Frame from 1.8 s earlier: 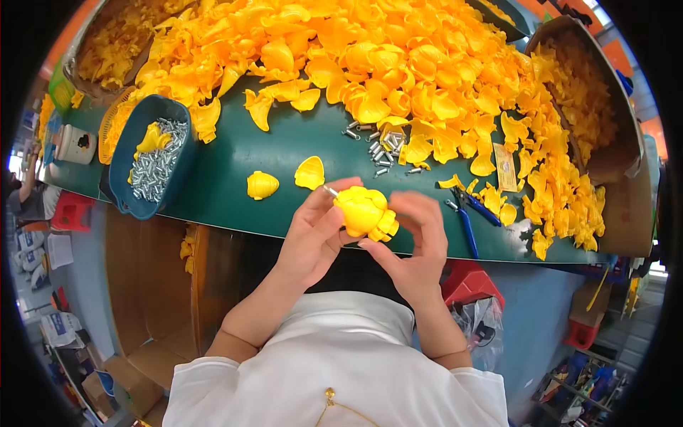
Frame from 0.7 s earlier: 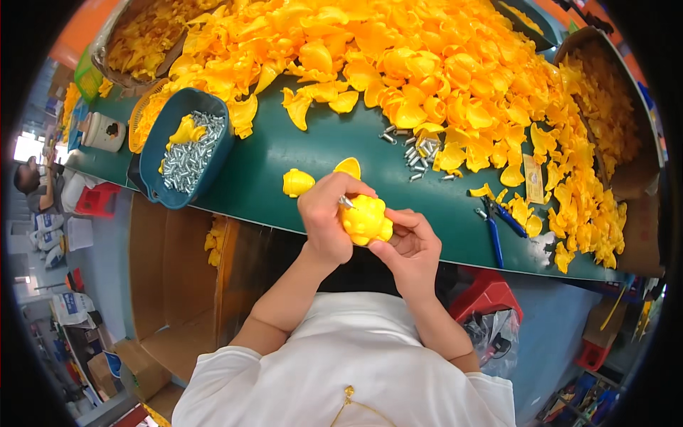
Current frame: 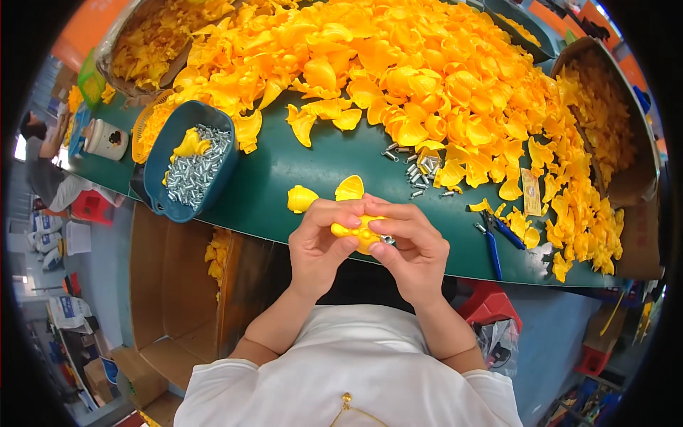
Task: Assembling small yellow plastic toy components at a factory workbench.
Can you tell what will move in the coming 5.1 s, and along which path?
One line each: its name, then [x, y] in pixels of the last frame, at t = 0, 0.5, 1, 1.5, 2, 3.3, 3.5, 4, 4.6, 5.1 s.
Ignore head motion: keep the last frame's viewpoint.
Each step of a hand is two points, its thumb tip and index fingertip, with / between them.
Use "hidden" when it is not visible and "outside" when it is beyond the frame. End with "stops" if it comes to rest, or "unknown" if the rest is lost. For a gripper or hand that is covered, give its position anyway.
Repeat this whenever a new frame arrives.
yellow plastic toy with metal pin: [361, 233] [342, 235] [201, 249] hidden hidden hidden hidden hidden hidden hidden
yellow toy body half shell: [301, 124] [301, 124] [301, 124] [307, 130] [316, 157] [378, 216] [385, 226] [395, 220] stops
small metal pin: hidden hidden hidden hidden [377, 186] [398, 211] [407, 224] [422, 214] [412, 201] [413, 195]
small yellow plastic insert: hidden hidden hidden hidden hidden hidden hidden hidden [438, 220] [415, 220]
left hand: [361, 244]/[356, 222] [306, 223]/[338, 221] [202, 232]/[200, 241] [307, 124]/[304, 100] [321, 148]/[317, 141] [366, 205]/[369, 198] [382, 221]/[381, 206] [391, 229]/[398, 195] [396, 240]/[387, 192] [408, 248]/[387, 199]
right hand: [370, 247]/[370, 226] [343, 255]/[355, 227] [379, 210]/[380, 201] [392, 172]/[394, 161] [384, 192]/[380, 184] [407, 219]/[407, 210] [411, 229]/[410, 220] [477, 175]/[483, 172] [440, 227]/[444, 214] [414, 233]/[420, 225]

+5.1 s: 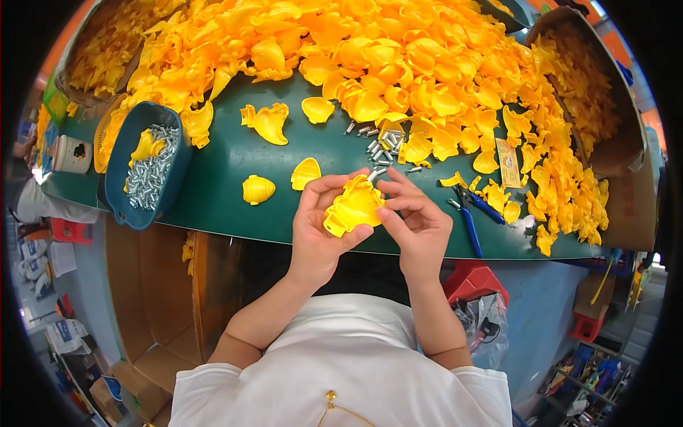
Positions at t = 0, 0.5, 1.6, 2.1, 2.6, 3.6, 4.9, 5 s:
yellow toy body half shell: [353, 206] hidden [338, 203] [354, 200] [360, 210] [377, 247] [355, 210] [355, 210]
yellow petal-shaped plastic piece: [416, 149] [416, 149] [416, 149] [442, 140] [376, 194] [382, 232] hidden hidden
small metal pin: [374, 174] hidden [366, 180] [389, 190] hidden hidden [348, 217] [349, 217]
right hand: [380, 215]/[385, 206] [382, 217]/[387, 206] [416, 182]/[409, 160] [443, 143]/[441, 125] [391, 199]/[383, 184] [402, 226]/[391, 207] [368, 241]/[382, 190] [367, 239]/[382, 190]

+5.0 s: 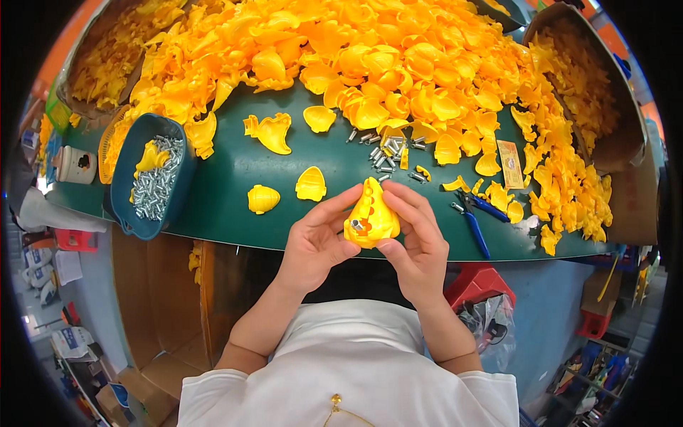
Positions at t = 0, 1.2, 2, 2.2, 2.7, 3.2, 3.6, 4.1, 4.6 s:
yellow toy body half shell: [360, 217] [362, 217] [346, 210] [333, 218] [329, 219] [280, 255] [170, 273] hidden hidden
yellow toy body half shell: [270, 131] [270, 131] [270, 131] [270, 131] [270, 131] [270, 131] [270, 131] [275, 132] [302, 180]
yellow toy mating half shell: [385, 217] [382, 218] [352, 221] [337, 228] [333, 228] [282, 261] [173, 277] hidden hidden
small metal pin: [354, 224] [364, 218] [338, 194] [346, 211] [341, 211] [248, 250] hidden hidden hidden
left hand: [359, 250]/[355, 187] [365, 245]/[366, 194] [315, 217]/[323, 185] [322, 229]/[323, 204] [317, 229]/[315, 204] [254, 199]/[260, 234] [162, 254]/[167, 258] [268, 129]/[263, 108] [293, 168]/[297, 162]
right hand: [373, 245]/[386, 196] [371, 245]/[378, 199] [366, 228]/[366, 202] [362, 225]/[366, 194] [339, 240]/[350, 199] [299, 267]/[300, 262] [350, 188]/[349, 174] [361, 142]/[357, 132] [339, 185]/[332, 173]

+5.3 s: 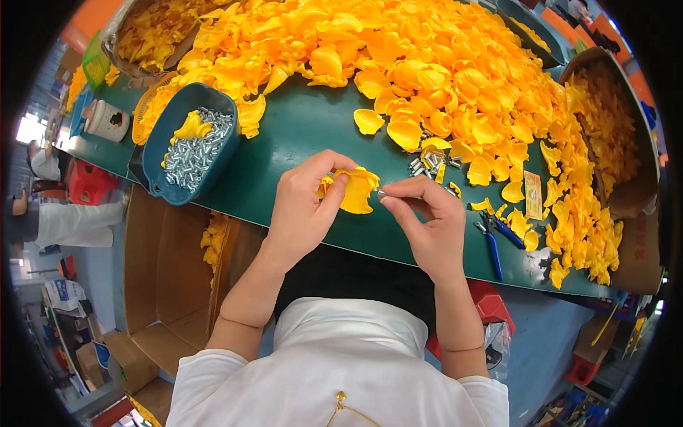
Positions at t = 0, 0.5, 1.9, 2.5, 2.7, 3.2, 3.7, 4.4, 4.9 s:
yellow toy body half shell: [351, 189] [354, 195] [375, 208] [402, 221] [392, 215] [387, 216] [333, 207] [355, 205] [367, 209]
yellow petal-shaped plastic piece: [351, 180] [351, 180] [351, 180] [351, 180] [351, 180] [351, 180] [351, 180] [379, 186] [376, 195]
small metal pin: [380, 193] [381, 198] [412, 215] [420, 204] [423, 200] [417, 195] [361, 190] hidden hidden
small yellow plastic insert: [455, 189] [455, 189] [462, 216] [437, 220] [439, 216] [413, 224] hidden hidden hidden
left hand: [343, 178]/[349, 173] [349, 182]/[351, 177] [370, 216]/[380, 185] [397, 235]/[404, 196] [400, 240]/[393, 196] [398, 242]/[383, 197] [337, 219]/[324, 185] [341, 211]/[354, 183] [361, 213]/[366, 190]
right hand: [387, 202]/[387, 192] [386, 207]/[387, 197] [461, 222]/[468, 217] [441, 232]/[446, 224] [435, 233]/[443, 224] [412, 236]/[418, 227] [387, 235]/[383, 209] [394, 188]/[388, 172] [390, 200]/[389, 191]

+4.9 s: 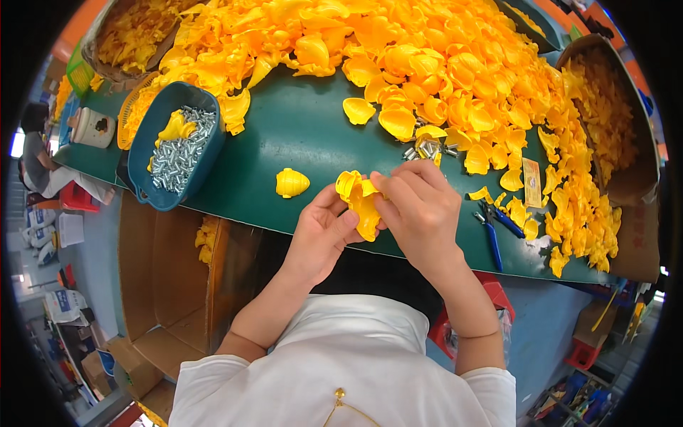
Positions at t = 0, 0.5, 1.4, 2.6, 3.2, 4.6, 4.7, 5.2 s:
yellow toy body half shell: [360, 203] [366, 197] [395, 274] [394, 218] [399, 221] [392, 234] [388, 228] [377, 223]
yellow toy mating half shell: hidden hidden hidden [423, 222] [419, 224] [394, 239] [390, 233] [383, 233]
small metal pin: hidden [397, 207] hidden [388, 228] [395, 230] [358, 214] [350, 209] [366, 209]
left hand: [353, 209]/[358, 183] [351, 202]/[367, 182] [384, 231]/[419, 258] [395, 255]/[394, 185] [396, 256]/[400, 191] [388, 250]/[387, 203] [382, 248]/[377, 199] [346, 223]/[367, 188]
right hand: [383, 193]/[382, 184] [392, 199]/[379, 174] [439, 254]/[425, 236] [412, 250]/[430, 202] [408, 246]/[423, 203] [385, 261]/[414, 218] [383, 258]/[409, 216] [388, 256]/[408, 216]

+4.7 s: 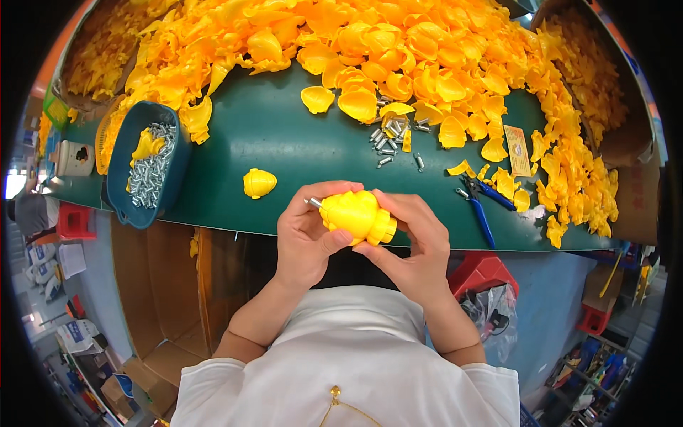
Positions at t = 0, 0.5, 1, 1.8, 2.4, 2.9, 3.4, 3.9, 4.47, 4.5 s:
yellow toy body half shell: [357, 217] [345, 213] [335, 216] hidden hidden hidden hidden hidden hidden hidden
yellow toy body half shell: hidden hidden hidden hidden [254, 74] [305, 189] [336, 207] stops
yellow toy mating half shell: [360, 222] [352, 222] [337, 225] hidden hidden hidden hidden hidden hidden hidden
small metal pin: [314, 202] [331, 199] [366, 217] hidden hidden hidden hidden hidden hidden hidden
small metal pin: [419, 161] [419, 161] [419, 161] [415, 155] [401, 158] [349, 196] [351, 196] [364, 206] stops
left hand: [351, 239]/[342, 188] [308, 217]/[331, 178] [330, 227]/[325, 205] [181, 241]/[173, 234] [251, 93]/[244, 80] [320, 212]/[308, 156] [344, 205]/[327, 157] [335, 196]/[320, 186] [343, 197]/[330, 186] [343, 197]/[329, 186]
right hand: [358, 248]/[378, 201] [362, 245]/[378, 201] [335, 240]/[342, 206] [422, 162]/[426, 155] [417, 170]/[419, 161] [355, 202]/[351, 190] [360, 199]/[358, 189] [367, 214]/[368, 204] [372, 211]/[371, 200] [374, 209]/[372, 199]

